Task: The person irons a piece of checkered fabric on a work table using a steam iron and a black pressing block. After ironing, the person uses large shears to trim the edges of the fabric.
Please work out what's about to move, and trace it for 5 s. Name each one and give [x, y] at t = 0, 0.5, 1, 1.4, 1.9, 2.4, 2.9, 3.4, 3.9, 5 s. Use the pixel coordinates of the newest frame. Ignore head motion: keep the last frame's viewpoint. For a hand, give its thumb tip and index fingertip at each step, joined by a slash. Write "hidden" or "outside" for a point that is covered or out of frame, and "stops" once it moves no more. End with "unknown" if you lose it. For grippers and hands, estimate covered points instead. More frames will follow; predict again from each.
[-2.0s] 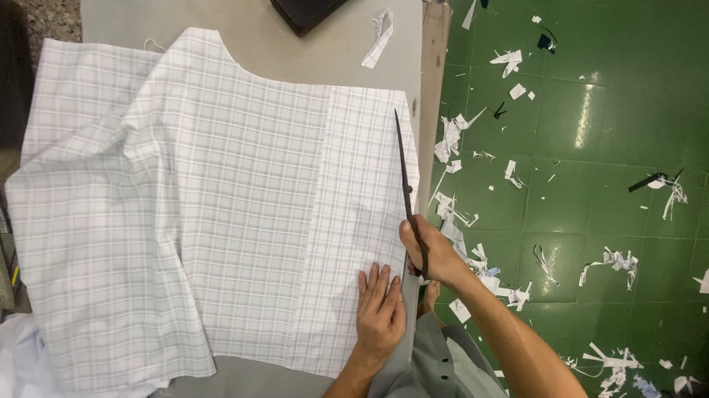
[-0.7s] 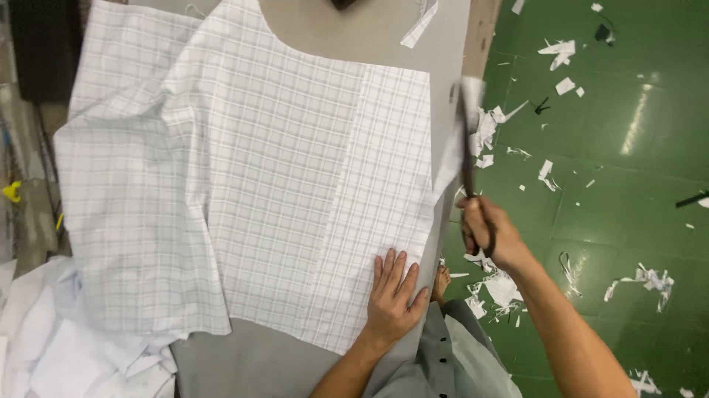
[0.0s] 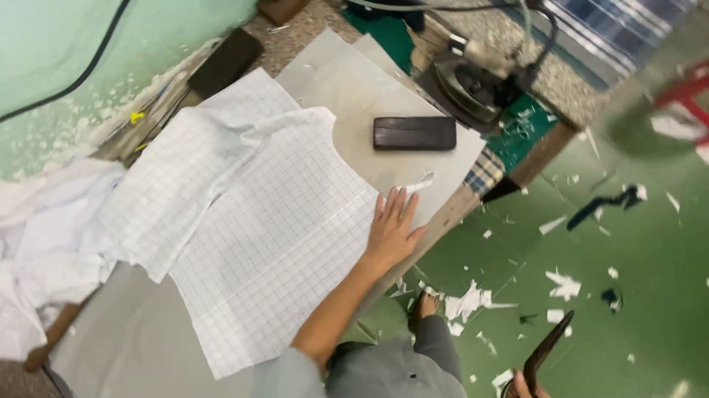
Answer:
large dark shears: [537, 359] [557, 215] [479, 249] [459, 251] [449, 251] [439, 245] [426, 234] [433, 232] [429, 222] [385, 292]
white checkered fabric: [244, 216] [244, 216] [244, 216] [244, 216] [244, 216] [244, 216] [244, 216] [244, 216] [244, 216] [240, 239]
small white fabric scrap: [420, 184] [465, 285] hidden hidden hidden hidden hidden hidden hidden hidden
left hand: [427, 226]/[416, 195] [463, 294]/[462, 280] [408, 257]/[397, 257] [386, 219]/[382, 211] [392, 220]/[391, 215] [391, 222]/[390, 216] [394, 223]/[391, 217] [398, 221]/[391, 218] [406, 232]/[402, 231] [308, 343]/[316, 335]
right hand: [536, 352]/[529, 347] [545, 248]/[543, 241] [501, 263]/[500, 267] [478, 260]/[469, 275] [463, 271]/[460, 275] [451, 265]/[456, 274] [436, 253]/[438, 261] [439, 250]/[437, 257] [454, 244]/[447, 235] [400, 297]/[416, 289]

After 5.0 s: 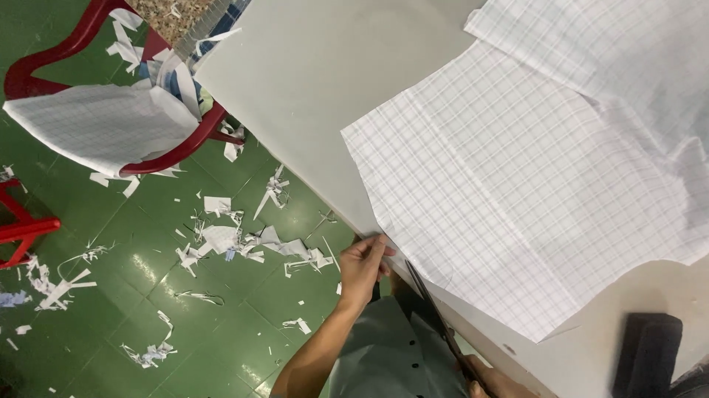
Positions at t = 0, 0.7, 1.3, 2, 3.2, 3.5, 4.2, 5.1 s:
large dark shears: [445, 329] [431, 314] [417, 284] [415, 282] [406, 254] [400, 239] [393, 219] [388, 209]
white checkered fabric: [543, 160] [530, 164] [519, 158] [516, 159] [513, 152] stops
right hand: [458, 372]/[448, 361] [431, 349]/[430, 356] [419, 321]/[411, 309] [421, 316]/[412, 319] [415, 287]/[402, 288] [407, 271]/[399, 278] [399, 250]/[394, 261] [394, 234]/[393, 259]

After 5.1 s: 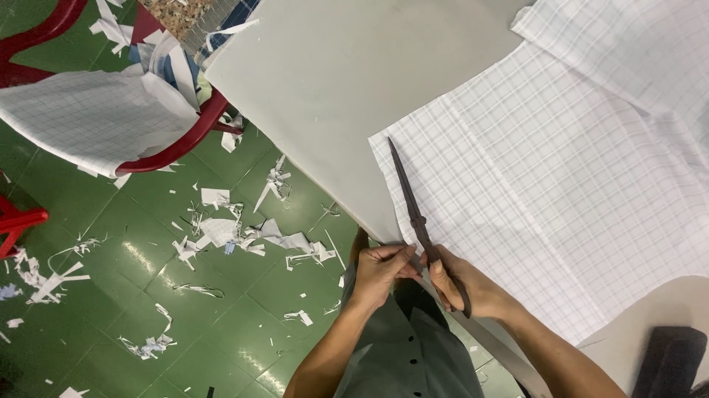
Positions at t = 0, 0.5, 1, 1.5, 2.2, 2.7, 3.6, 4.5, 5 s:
large dark shears: [421, 227] [417, 219] [522, 360] [459, 369] [422, 325] [432, 333] [481, 350] [513, 322] [514, 314]
white checkered fabric: [559, 164] [565, 168] [622, 221] [622, 221] [575, 250] [573, 252] [597, 242] [575, 208] [578, 199]
left hand: [415, 247]/[415, 248] [412, 247]/[413, 249] [310, 301]/[317, 296] [455, 310]/[456, 310] [454, 298]/[449, 307] [457, 300]/[452, 308] [457, 297]/[453, 314] [459, 298]/[458, 303] [459, 297]/[460, 301]
right hand: [431, 257]/[425, 279] [427, 246]/[420, 268] outside/[504, 386] outside/[433, 386] [410, 359]/[404, 340] [423, 369]/[406, 366] [488, 389]/[468, 384] [542, 360]/[516, 356] [541, 348]/[521, 352]

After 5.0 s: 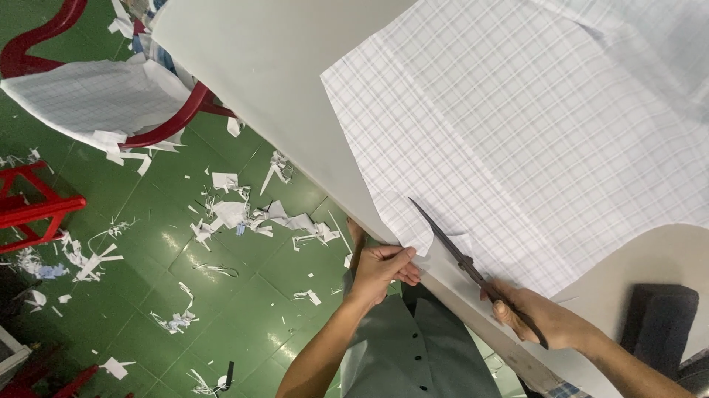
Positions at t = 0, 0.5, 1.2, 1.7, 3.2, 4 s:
large dark shears: [471, 269] [524, 321] [372, 313] [269, 234] [287, 194] [293, 169]
white checkered fabric: [521, 133] [607, 119] stops
left hand: [414, 251]/[418, 257] [380, 240]/[380, 247] [333, 304]/[374, 300] [335, 97]/[380, 72] [368, 53]/[418, 6] [390, 19]/outside
right hand: [493, 301]/[480, 309] [535, 358]/[520, 342] [347, 327]/[344, 293] [230, 244]/[219, 249] [250, 188]/[239, 187] [262, 155]/[251, 148]

